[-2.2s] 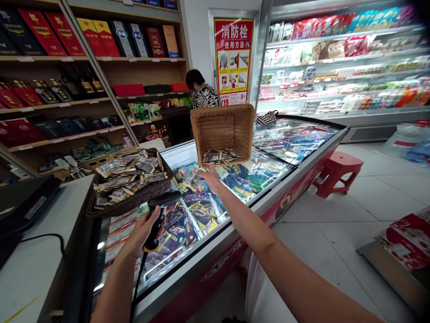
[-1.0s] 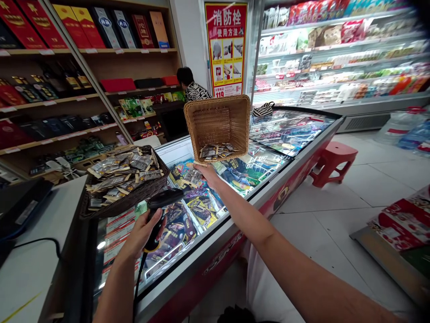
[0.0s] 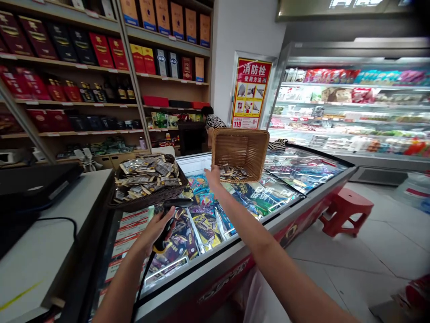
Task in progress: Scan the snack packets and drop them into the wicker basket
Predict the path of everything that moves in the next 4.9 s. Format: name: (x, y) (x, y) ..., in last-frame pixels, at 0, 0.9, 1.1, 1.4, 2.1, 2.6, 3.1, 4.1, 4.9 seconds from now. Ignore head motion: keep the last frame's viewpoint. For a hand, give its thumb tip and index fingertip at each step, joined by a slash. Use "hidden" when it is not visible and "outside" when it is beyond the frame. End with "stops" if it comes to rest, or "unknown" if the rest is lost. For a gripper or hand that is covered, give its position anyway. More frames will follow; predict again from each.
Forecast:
black handheld barcode scanner: (168, 215) (173, 214) (178, 212) (179, 210) (180, 211) (172, 208) (167, 215) (171, 213) (180, 212)
gold-edged snack packet: hidden (218, 177) (224, 182) (225, 181) (224, 180) (227, 181) hidden hidden hidden
gold-edged snack packet: hidden hidden hidden hidden hidden hidden hidden (201, 180) (209, 186)
left hand: (179, 206)/(173, 221) (183, 208)/(177, 221) (187, 209)/(179, 222) (187, 210)/(179, 220) (186, 213)/(179, 226) (181, 207)/(175, 221) (179, 207)/(173, 221) (181, 207)/(175, 221) (190, 212)/(180, 223)

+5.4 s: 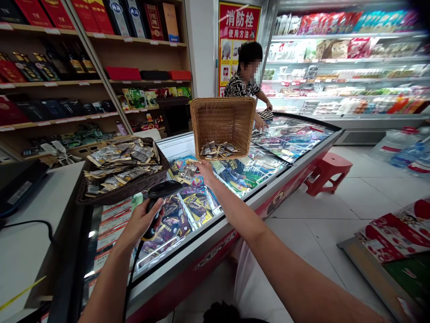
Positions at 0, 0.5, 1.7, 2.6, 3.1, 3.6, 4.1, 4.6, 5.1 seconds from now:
black handheld barcode scanner: (157, 201) (158, 201) (147, 207) (150, 205) (150, 202) (153, 201) (152, 202) (152, 200) (151, 205)
gold-edged snack packet: hidden hidden hidden (150, 153) (188, 167) (191, 172) (190, 172) (226, 141) hidden

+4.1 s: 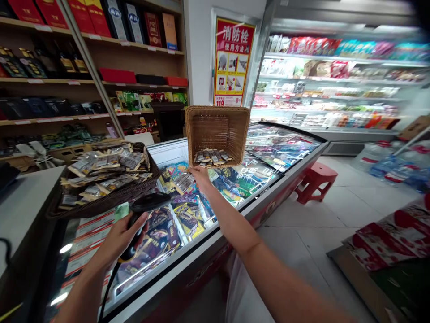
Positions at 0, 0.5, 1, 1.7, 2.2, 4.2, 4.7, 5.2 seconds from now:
gold-edged snack packet: (183, 181) (222, 149) hidden hidden hidden hidden hidden hidden
gold-edged snack packet: hidden hidden hidden (129, 165) hidden (213, 156) hidden hidden
gold-edged snack packet: hidden hidden hidden hidden hidden hidden (125, 163) (116, 162)
left hand: (153, 215)/(144, 229) (151, 215)/(142, 232) (152, 215)/(145, 228) (150, 214)/(146, 227) (148, 214)/(142, 228) stops
right hand: (188, 167)/(190, 172) (216, 155)/(221, 154) (166, 169)/(164, 168) (127, 163)/(131, 164) unknown

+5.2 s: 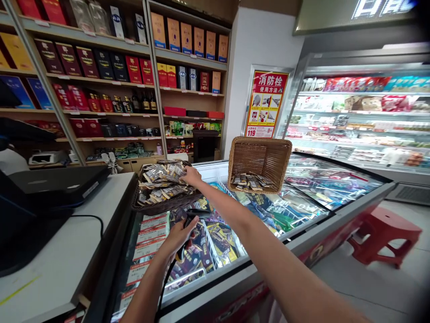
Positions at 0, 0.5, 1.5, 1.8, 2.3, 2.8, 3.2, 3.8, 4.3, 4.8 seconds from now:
black handheld barcode scanner: (190, 219) (193, 216) (198, 213) (196, 213) (193, 212) (188, 214) (190, 216) (191, 216) (198, 214) (198, 214)
gold-edged snack packet: (176, 171) (228, 192) (226, 193) (225, 194) hidden hidden hidden hidden hidden hidden
gold-edged snack packet: hidden hidden hidden hidden hidden hidden (174, 172) (218, 185) (226, 189) (222, 197)
right hand: (178, 180)/(182, 172) (230, 181)/(232, 184) (230, 186)/(232, 184) (229, 186)/(230, 185) unknown

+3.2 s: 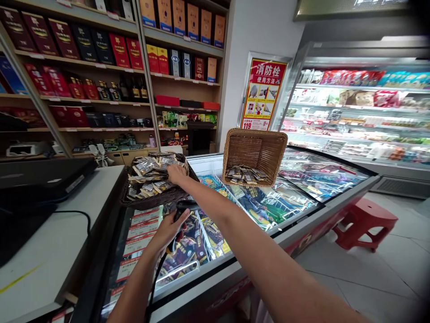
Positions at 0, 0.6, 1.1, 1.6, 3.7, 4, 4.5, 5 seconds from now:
black handheld barcode scanner: (181, 212) (182, 212) (189, 210) (189, 210) (181, 219) (180, 218) (185, 214) (188, 211)
gold-edged snack packet: (165, 166) (211, 180) (220, 183) (215, 192) hidden hidden hidden hidden
gold-edged snack packet: hidden hidden hidden hidden (158, 175) (158, 173) (219, 189) (222, 186)
right hand: (169, 178)/(165, 176) (218, 169)/(213, 174) (220, 182)/(226, 176) (213, 198)/(215, 185) (164, 194)/(164, 180) (167, 177)/(164, 175) (223, 181)/(226, 182) (224, 185)/(226, 183)

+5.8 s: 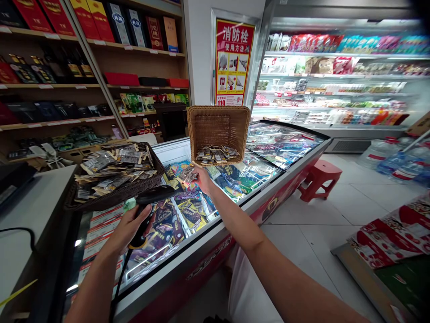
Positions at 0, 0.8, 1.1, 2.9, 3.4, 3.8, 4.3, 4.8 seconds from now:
black handheld barcode scanner: (146, 206) (137, 206) (132, 209) (145, 207) (147, 207) (136, 210) (127, 207) (131, 210)
gold-edged snack packet: (189, 176) (218, 150) hidden hidden hidden hidden hidden hidden
gold-edged snack packet: hidden hidden hidden (186, 174) (188, 173) (200, 163) (213, 152) hidden
left hand: (156, 205)/(151, 219) (149, 202)/(146, 215) (145, 201)/(140, 215) (152, 202)/(150, 216) (155, 206)/(151, 218) (147, 202)/(143, 214) (134, 201)/(137, 214) (141, 202)/(139, 217)
right hand: (192, 172)/(192, 170) (217, 149)/(222, 149) (196, 151)/(200, 151) (187, 161)/(186, 162) (188, 160)/(187, 162) unknown

